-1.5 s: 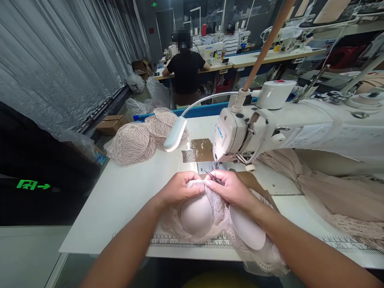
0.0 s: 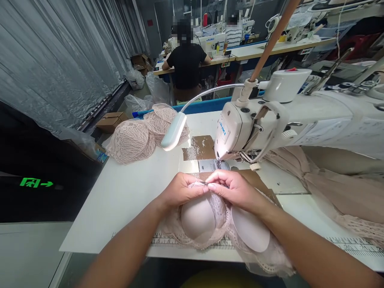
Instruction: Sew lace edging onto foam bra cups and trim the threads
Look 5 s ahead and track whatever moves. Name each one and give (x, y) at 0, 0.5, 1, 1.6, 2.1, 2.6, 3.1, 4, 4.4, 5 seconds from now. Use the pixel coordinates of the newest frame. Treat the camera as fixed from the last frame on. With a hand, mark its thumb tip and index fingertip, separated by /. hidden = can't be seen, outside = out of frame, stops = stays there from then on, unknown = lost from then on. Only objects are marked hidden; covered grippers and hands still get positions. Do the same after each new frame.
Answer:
pink lace foam bra cup: (197, 218) (198, 221) (205, 207) (214, 195) (215, 191) (214, 189) (210, 184) (203, 176) (203, 169) (202, 168)
small black thread snips: (209, 183) (213, 184) (228, 179) (227, 184) (226, 186) (226, 186) (229, 186) (227, 186) (226, 190) (224, 185)
left hand: (209, 189)/(203, 196) (212, 194)/(202, 197) (192, 182)/(187, 184) (214, 182)/(216, 176) (219, 188)/(223, 175) (219, 181)/(221, 171) (215, 178)/(221, 169) (217, 177)/(221, 169) (212, 175)/(218, 169) (214, 181)/(224, 176)
right hand: (208, 186)/(206, 186) (206, 188)/(206, 184) (224, 180)/(221, 183) (232, 184)/(223, 180) (233, 188)/(229, 185) (231, 187)/(226, 182) (233, 186)/(231, 186) (236, 186)/(223, 179) (232, 189)/(220, 181) (235, 183)/(222, 176)

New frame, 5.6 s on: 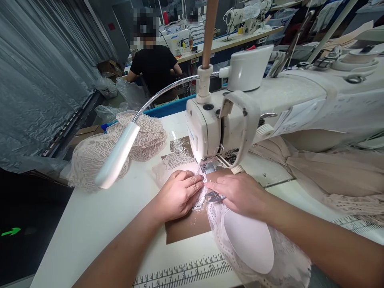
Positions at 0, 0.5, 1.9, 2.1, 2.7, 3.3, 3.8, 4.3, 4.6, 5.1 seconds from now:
pink lace foam bra cup: (183, 178) (183, 176) (181, 176) (170, 187) (72, 159) (91, 161) stops
pink lace foam bra cup: (250, 242) (250, 239) (247, 223) (232, 223) (133, 125) (137, 130) stops
small black thread snips: (215, 197) (216, 186) (249, 193) (237, 194) (136, 138) (246, 183) (307, 159) (331, 168) (360, 185) (329, 191)
pink lace foam bra cup: hidden hidden hidden hidden hidden hidden hidden (324, 178) (338, 174) (298, 235)
left hand: (201, 195)/(209, 185) (201, 193)/(206, 181) (171, 177)/(170, 168) (156, 190)/(159, 179) (33, 161)/(36, 148) (94, 190)/(90, 170) (175, 236)/(180, 206) (276, 262)/(280, 232) (337, 236)/(314, 213) unknown
right hand: (225, 193)/(208, 187) (227, 185)/(211, 176) (242, 209)/(253, 213) (224, 218)/(226, 219) (115, 148)/(102, 139) (256, 193)/(245, 191) (352, 171)/(342, 170) (377, 179)/(369, 180) outside (378, 212)/(346, 217)

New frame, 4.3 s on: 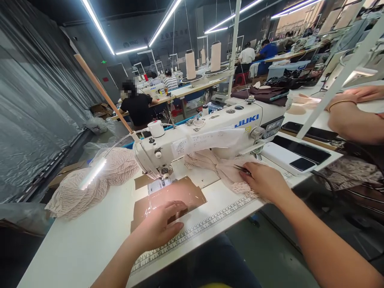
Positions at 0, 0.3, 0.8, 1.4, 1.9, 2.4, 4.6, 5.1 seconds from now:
small black thread snips: (244, 170) (244, 177) (230, 184) (192, 184) (144, 240) (197, 188) (210, 184) (210, 184)
pink lace foam bra cup: (237, 178) (229, 173) (196, 209) (122, 252) (137, 231) (133, 244) (169, 269) outside
pink lace foam bra cup: hidden (229, 172) (176, 271) (86, 286) outside (68, 287) (62, 259) (62, 259)
left hand: (181, 225)/(189, 210) (200, 200)/(206, 195) (174, 253)/(187, 248) (87, 255)/(103, 234) (125, 286)/(129, 266) (81, 245)/(78, 218) unknown
right hand: (243, 172)/(245, 173) (239, 181)/(238, 179) (220, 186)/(219, 194) (181, 191)/(179, 188) (123, 264)/(129, 268) (186, 198)/(186, 191) outside/(170, 281) (164, 277)/(162, 249)

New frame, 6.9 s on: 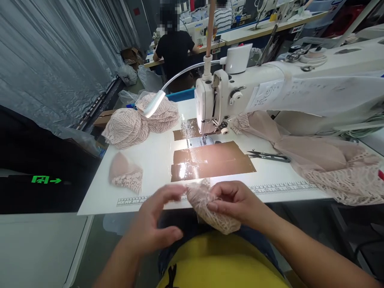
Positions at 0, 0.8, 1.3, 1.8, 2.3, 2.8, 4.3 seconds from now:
pink lace foam bra cup: (213, 208) (202, 210) (204, 205) (206, 204) (162, 154) (189, 146) (190, 142)
left hand: (181, 231)/(184, 200) (199, 207)/(196, 206) (202, 202)/(194, 204) (205, 200)/(203, 202) (158, 148)/(157, 154) (211, 161)/(205, 165) (200, 145)/(205, 140)
right hand: (210, 207)/(213, 206) (203, 203)/(208, 207) (203, 197)/(206, 202) (207, 196)/(215, 199) (226, 159)/(225, 163) (214, 155)/(210, 159) (219, 151)/(207, 149)

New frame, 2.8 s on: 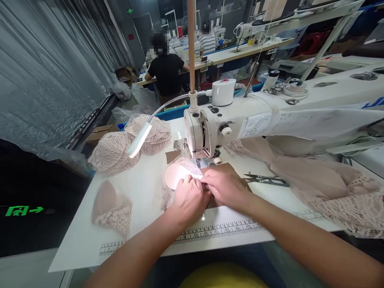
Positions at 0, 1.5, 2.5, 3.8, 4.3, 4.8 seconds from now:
pink lace foam bra cup: (180, 178) (182, 170) (113, 203) stops
pink lace foam bra cup: (112, 208) (112, 208) (101, 222) hidden (181, 238) (196, 278)
left hand: (207, 190)/(200, 195) (194, 170)/(199, 164) (86, 211)/(90, 209) (153, 251)/(152, 210) (156, 237)/(162, 226) (170, 269)/(167, 215)
right hand: (209, 183)/(205, 187) (214, 176)/(201, 173) (207, 177)/(201, 175) unknown

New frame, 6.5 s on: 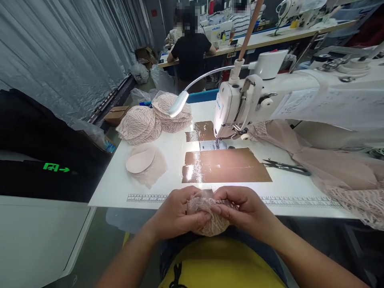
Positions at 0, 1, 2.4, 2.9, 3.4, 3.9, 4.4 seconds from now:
pink lace foam bra cup: (208, 213) (216, 207) (200, 155) (202, 159) (205, 153) (201, 149) (209, 167)
left hand: (209, 218)/(207, 203) (213, 196)/(211, 202) (220, 165)/(219, 169) (220, 154)/(224, 154) (218, 149)/(221, 149) (213, 147)/(217, 142) (206, 173)/(220, 168)
right hand: (213, 206)/(216, 211) (216, 190)/(214, 191) (231, 158)/(228, 165) (231, 157)/(222, 156) (233, 155)/(222, 152) (235, 157)/(221, 155) (227, 159)/(218, 159)

